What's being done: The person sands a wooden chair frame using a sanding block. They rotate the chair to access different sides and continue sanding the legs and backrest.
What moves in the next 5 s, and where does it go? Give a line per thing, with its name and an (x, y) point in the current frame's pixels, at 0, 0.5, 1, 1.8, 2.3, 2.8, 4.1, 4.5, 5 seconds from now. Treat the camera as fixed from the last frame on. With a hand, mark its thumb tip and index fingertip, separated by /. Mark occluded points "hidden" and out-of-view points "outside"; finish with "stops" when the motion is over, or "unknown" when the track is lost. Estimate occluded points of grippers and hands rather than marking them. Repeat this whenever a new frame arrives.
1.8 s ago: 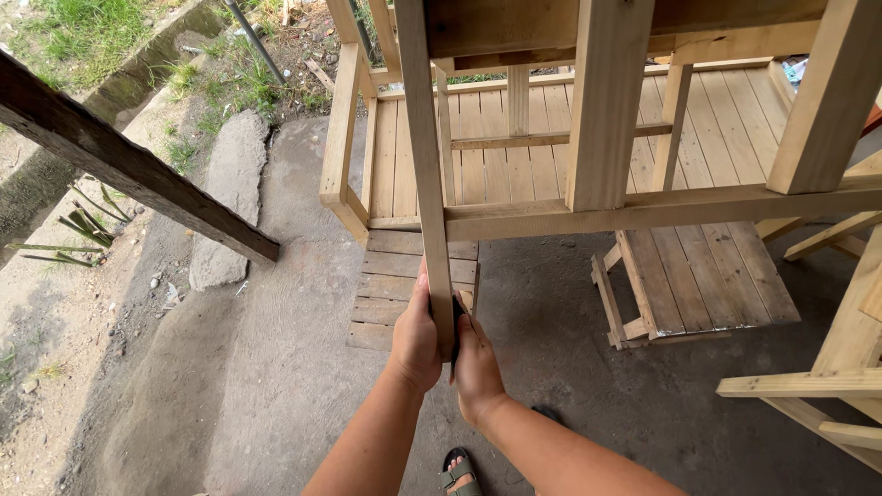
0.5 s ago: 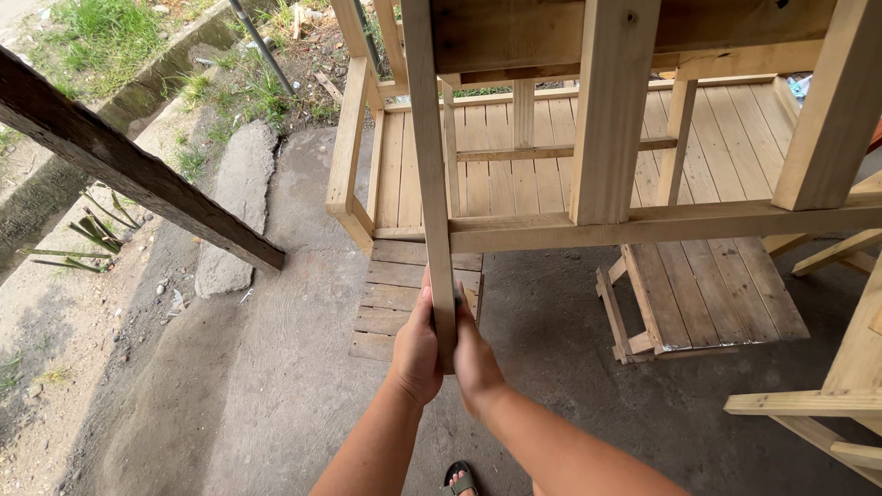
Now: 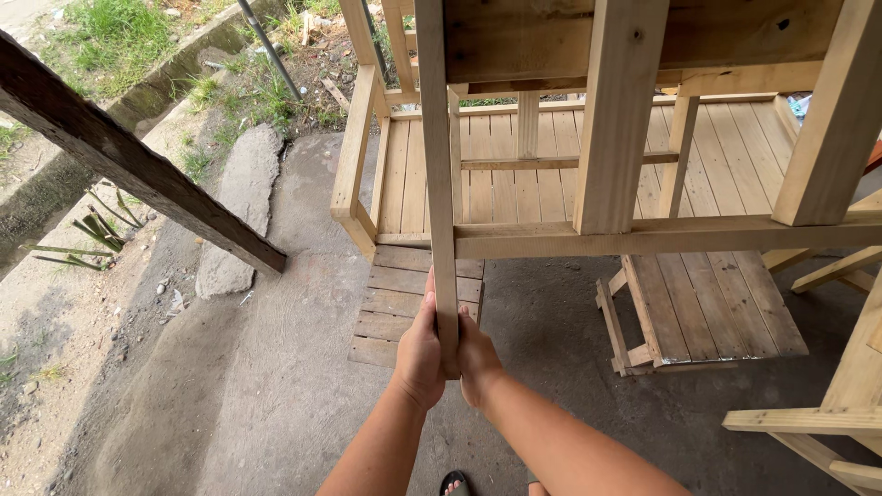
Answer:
folded sheet of sandpaper: (463, 311) (465, 278) (434, 280) (427, 218) (425, 47) outside outside hidden hidden
left hand: (427, 292)/(440, 269) (422, 293)/(445, 269) (383, 309)/(430, 281) (459, 266)/(447, 243) (396, 80)/outside outside outside outside outside
right hand: (464, 317)/(438, 326) (466, 296)/(449, 278) (432, 349)/(430, 305) (429, 296)/(425, 245) (531, 85)/(538, 27) (518, 32)/outside (518, 22)/outside (517, 28)/(526, 42) (520, 25)/(525, 34)

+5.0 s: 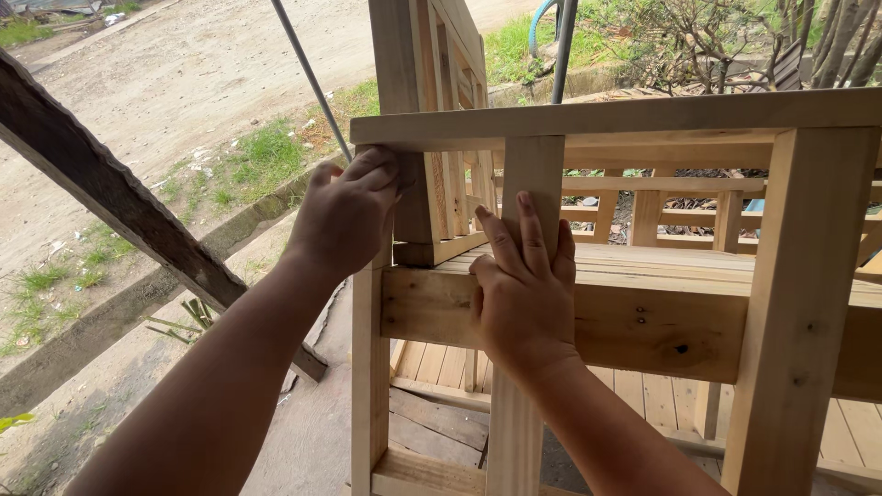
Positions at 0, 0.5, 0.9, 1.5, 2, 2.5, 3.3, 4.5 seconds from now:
folded sheet of sandpaper: hidden hidden hidden (332, 245) (325, 236) (341, 247) (366, 264) (433, 312)
left hand: (392, 206)/(396, 204) (390, 227)/(393, 223) (392, 232)/(393, 233) (399, 250)/(402, 234) (403, 241)/(397, 239) (405, 234)/(410, 217) (412, 276)/(412, 258) (459, 329)/(447, 287)
right hand: (477, 280)/(484, 284) (483, 279)/(487, 284) (490, 275)/(493, 280) (493, 271)/(494, 273) (493, 271)/(494, 278) (496, 274)/(496, 277) (507, 271)/(503, 259) (507, 258)/(519, 198)

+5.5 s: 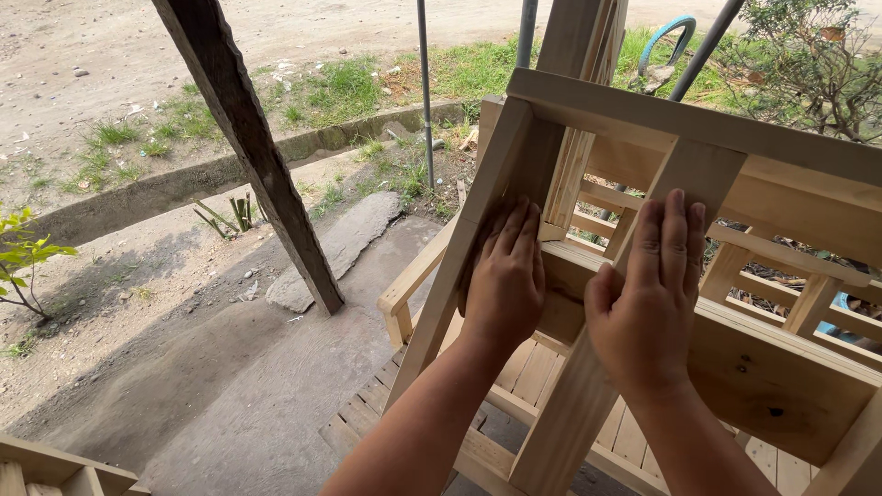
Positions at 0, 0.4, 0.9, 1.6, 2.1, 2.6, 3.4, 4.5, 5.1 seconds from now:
folded sheet of sandpaper: (482, 255) (482, 257) (481, 261) (517, 284) (546, 273) (518, 316) (520, 314) (553, 263) (507, 323)
left hand: (527, 262)/(523, 224) (532, 266)/(529, 227) (529, 280)/(530, 240) (547, 301)/(563, 264) (578, 322)/(596, 284) (571, 342)/(594, 301) (568, 338)/(593, 299) (575, 311)/(594, 268) (566, 332)/(592, 290)
right hand: (610, 266)/(656, 202) (614, 268)/(661, 203) (618, 267)/(662, 202) (633, 256)/(706, 205) (640, 287)/(704, 234) stops

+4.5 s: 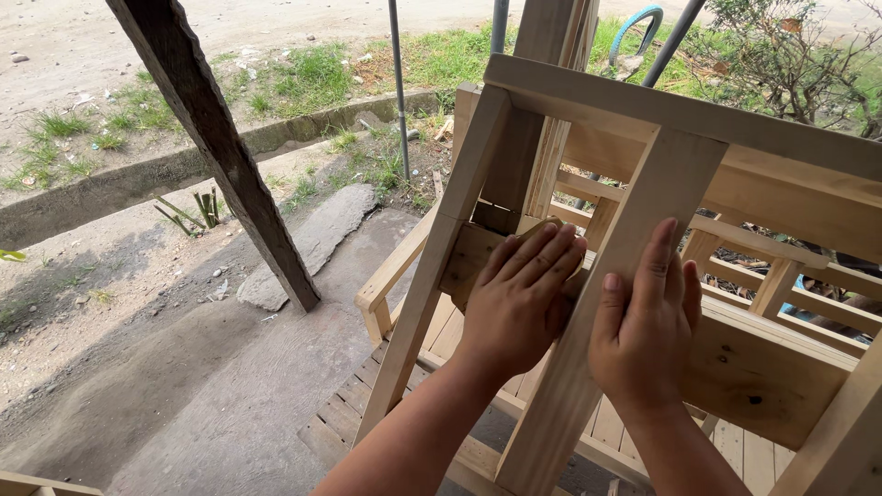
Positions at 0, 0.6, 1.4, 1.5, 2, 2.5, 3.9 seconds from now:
folded sheet of sandpaper: (531, 255) (486, 317) (517, 289) (477, 250) (506, 253) (529, 292) (515, 286)
left hand: (553, 302)/(571, 260) (545, 323)/(569, 282) (537, 294)/(558, 259) (522, 281)/(534, 248) (532, 286)/(541, 242) (534, 309)/(557, 276) (551, 329)/(574, 290)

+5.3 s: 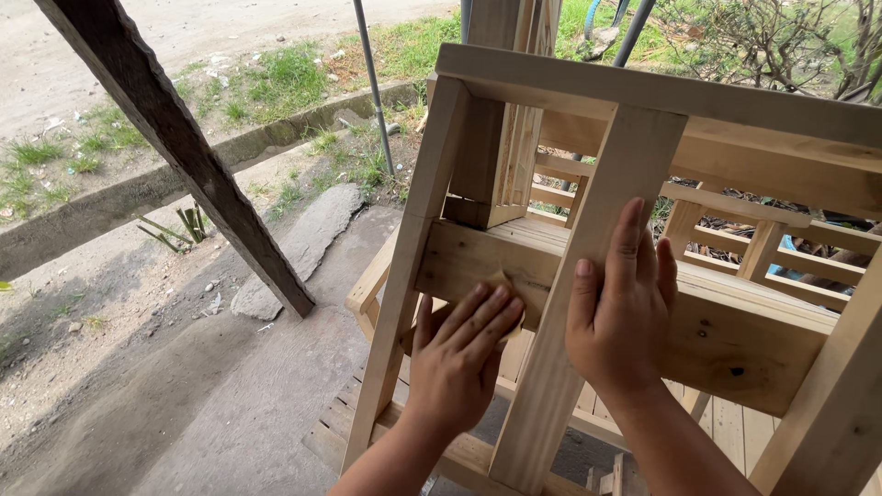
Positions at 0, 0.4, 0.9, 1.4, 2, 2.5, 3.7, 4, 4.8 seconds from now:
folded sheet of sandpaper: (475, 306) (470, 302) (464, 252) (484, 259) (467, 324) (474, 312) (452, 293) (451, 246) (453, 236)
left hand: (507, 322)/(526, 285) (497, 318)/(515, 281) (515, 278)/(531, 239) (531, 301)/(545, 256) (523, 329)/(544, 290) (527, 328)/(546, 287) (496, 293)/(502, 252) (489, 266)/(486, 229) (494, 246)/(494, 207)

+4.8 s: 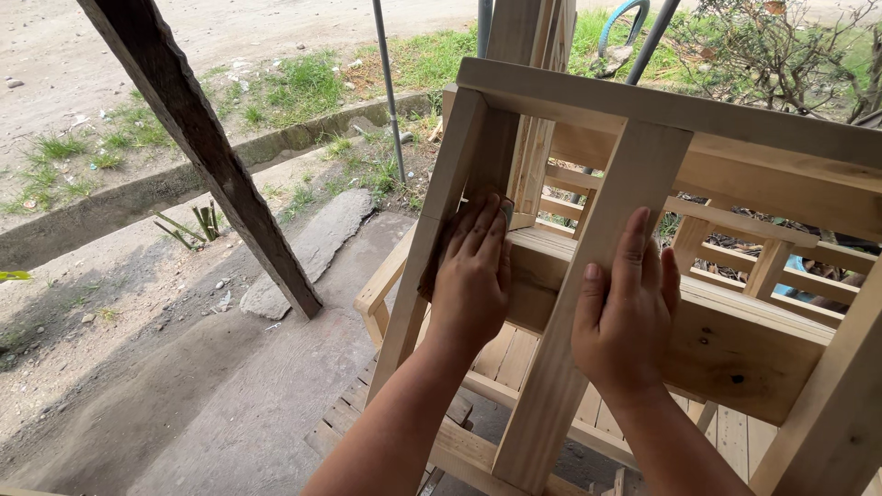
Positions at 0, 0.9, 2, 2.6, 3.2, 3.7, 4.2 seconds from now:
folded sheet of sandpaper: (466, 241) (484, 325) (528, 234) (553, 228) (530, 262) (536, 255) (555, 221)
left hand: (505, 252)/(506, 215) (462, 339)/(467, 336) (469, 266)/(479, 242) stops
right hand: (594, 267)/(646, 212) (574, 287)/(656, 242) (488, 271)/(503, 230) (489, 282)/(505, 239) (485, 302)/(496, 261) (486, 285)/(497, 245) (493, 286)/(506, 245)

